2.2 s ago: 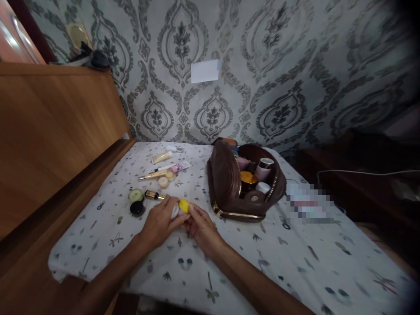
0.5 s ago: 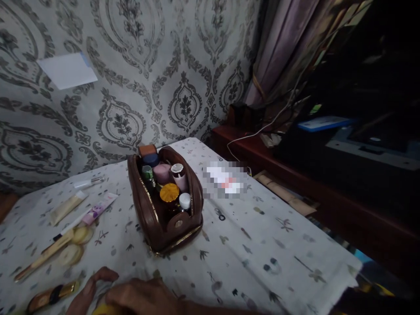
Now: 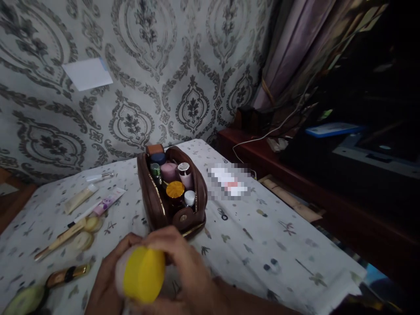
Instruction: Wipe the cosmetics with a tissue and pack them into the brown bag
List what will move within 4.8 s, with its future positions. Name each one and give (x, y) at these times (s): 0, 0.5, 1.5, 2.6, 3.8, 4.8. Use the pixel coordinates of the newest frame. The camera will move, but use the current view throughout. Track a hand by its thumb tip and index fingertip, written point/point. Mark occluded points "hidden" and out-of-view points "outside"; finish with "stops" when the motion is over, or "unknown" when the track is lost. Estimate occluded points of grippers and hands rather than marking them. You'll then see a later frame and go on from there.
small jar with yellow lid: (140, 273) (164, 172) hidden (161, 199) stops
left hand: (138, 255)/(146, 257) (149, 231)/(163, 210) (148, 230)/(161, 211) (149, 234)/(161, 210) (14, 311)/(26, 298) (89, 309)/(98, 283)
right hand: (125, 305)/(136, 246) (162, 179)/(163, 165) (163, 191)/(159, 188) (171, 187)/(167, 190) outside (93, 298)/(95, 291)

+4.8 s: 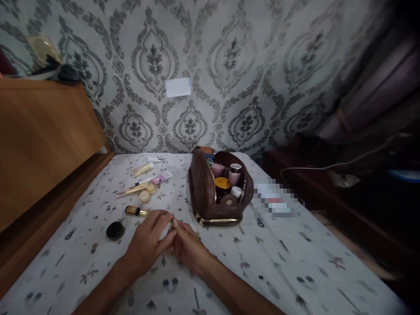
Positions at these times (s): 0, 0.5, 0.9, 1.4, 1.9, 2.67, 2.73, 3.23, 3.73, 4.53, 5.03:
pale green jar with dark green lid: hidden (169, 237) (168, 227) (173, 221) (170, 225) (244, 157) (244, 157) (256, 153) (218, 206) (180, 222) (177, 227)
white tissue: (165, 231) (160, 236) (156, 234) (162, 226) (159, 230) (205, 202) (205, 202) (206, 204) (204, 227) (173, 229) (170, 228)
left hand: (170, 226)/(173, 216) (171, 212)/(173, 223) (159, 206)/(169, 210) (178, 232)/(165, 205) (160, 216)/(164, 216) (189, 200)/(217, 190) (188, 200)/(216, 190) (191, 203)/(217, 188) (202, 212)/(204, 194) (171, 204)/(171, 216) (176, 206)/(179, 212)
right hand: (175, 220)/(166, 222) (171, 229)/(163, 229) (172, 231)/(167, 215) (176, 219)/(172, 218) (177, 219)/(169, 224) (240, 165)/(241, 149) (239, 166)/(240, 149) (249, 161)/(252, 148) (203, 219)/(201, 200) (178, 233)/(175, 217) (176, 238)/(171, 219)

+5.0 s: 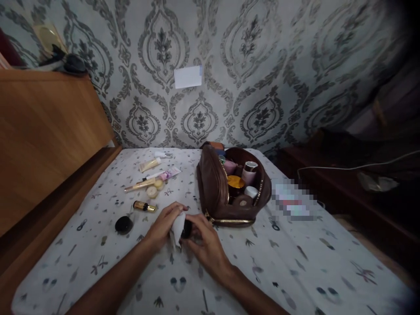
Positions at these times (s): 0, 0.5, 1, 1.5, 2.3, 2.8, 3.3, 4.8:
pale green jar with dark green lid: (186, 228) (188, 231) (187, 229) (190, 227) (187, 226) (203, 216) (259, 165) hidden
white tissue: (178, 227) (182, 229) (178, 229) (181, 228) (176, 233) (188, 239) (220, 200) (216, 196)
left hand: (184, 205)/(187, 211) (189, 210)/(183, 214) (189, 207)/(185, 211) (190, 212)/(184, 219) (186, 206)/(183, 211) (209, 219)/(200, 210) (229, 194)/(235, 187) (226, 196)/(229, 188)
right hand: (184, 239)/(179, 218) (183, 244)/(184, 222) (184, 240)/(182, 215) (186, 236)/(187, 214) (182, 239)/(187, 213) (202, 232)/(207, 203) (257, 174)/(265, 153) (225, 175)/(222, 173)

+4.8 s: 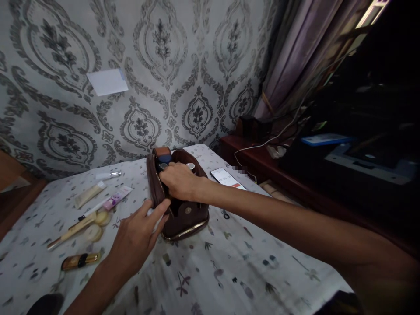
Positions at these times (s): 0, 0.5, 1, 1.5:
white tissue: (155, 219) (152, 233) (150, 249) (100, 264)
left hand: (164, 215)/(170, 201) (164, 216)/(171, 200) (154, 240)/(161, 220) (103, 255)/(104, 261)
right hand: (167, 185)/(165, 183) (173, 172)/(171, 175) (163, 204)/(180, 220) (121, 273)/(143, 284)

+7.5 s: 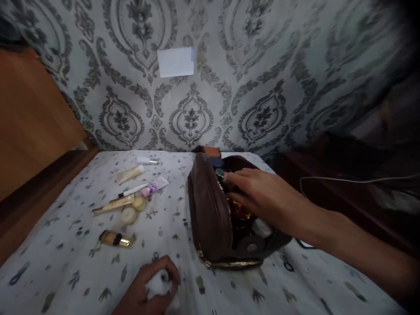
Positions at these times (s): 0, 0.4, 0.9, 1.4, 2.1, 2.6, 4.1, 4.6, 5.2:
gold and black cosmetic bottle: (116, 239) (116, 239) (119, 240) (138, 247) (149, 300) (157, 292) (166, 289) (154, 276) (162, 281)
white tissue: (159, 284) (154, 279) (108, 249) (121, 264) (135, 281) (138, 276) (137, 291) (146, 308) (141, 297)
left hand: (176, 282)/(173, 286) (166, 283)/(169, 281) (105, 252)/(118, 234) (130, 264)/(136, 245) (149, 270)/(149, 258) (150, 266)/(156, 262) (150, 282)/(151, 253) (154, 279)/(150, 257) (155, 271)/(154, 265)
right hand: (228, 192)/(229, 190) (230, 237)/(235, 248) outside (146, 310)/(140, 273) outside outside/(143, 284) (159, 308)/(170, 314) (164, 300)/outside (167, 302)/(165, 305)

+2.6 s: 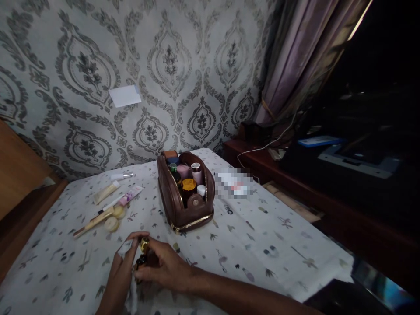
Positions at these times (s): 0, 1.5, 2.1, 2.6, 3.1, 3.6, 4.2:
gold and black cosmetic bottle: (142, 255) (147, 249) (138, 245) (145, 246) (159, 216) (184, 163) (182, 170)
white tissue: (126, 250) (126, 256) (134, 262) (130, 260) (133, 267) (132, 257) (134, 257)
left hand: (133, 239)/(139, 240) (134, 243)/(134, 233) (136, 241)/(132, 234) (136, 237)/(138, 240) (138, 240)/(142, 234) (140, 236)/(143, 238) (143, 237)/(145, 241)
right hand: (132, 281)/(130, 249) (143, 256)/(152, 259) (143, 247)/(147, 271) (147, 251)/(147, 254) (167, 211)/(164, 204) (183, 158)/(180, 153) (181, 160)/(184, 165)

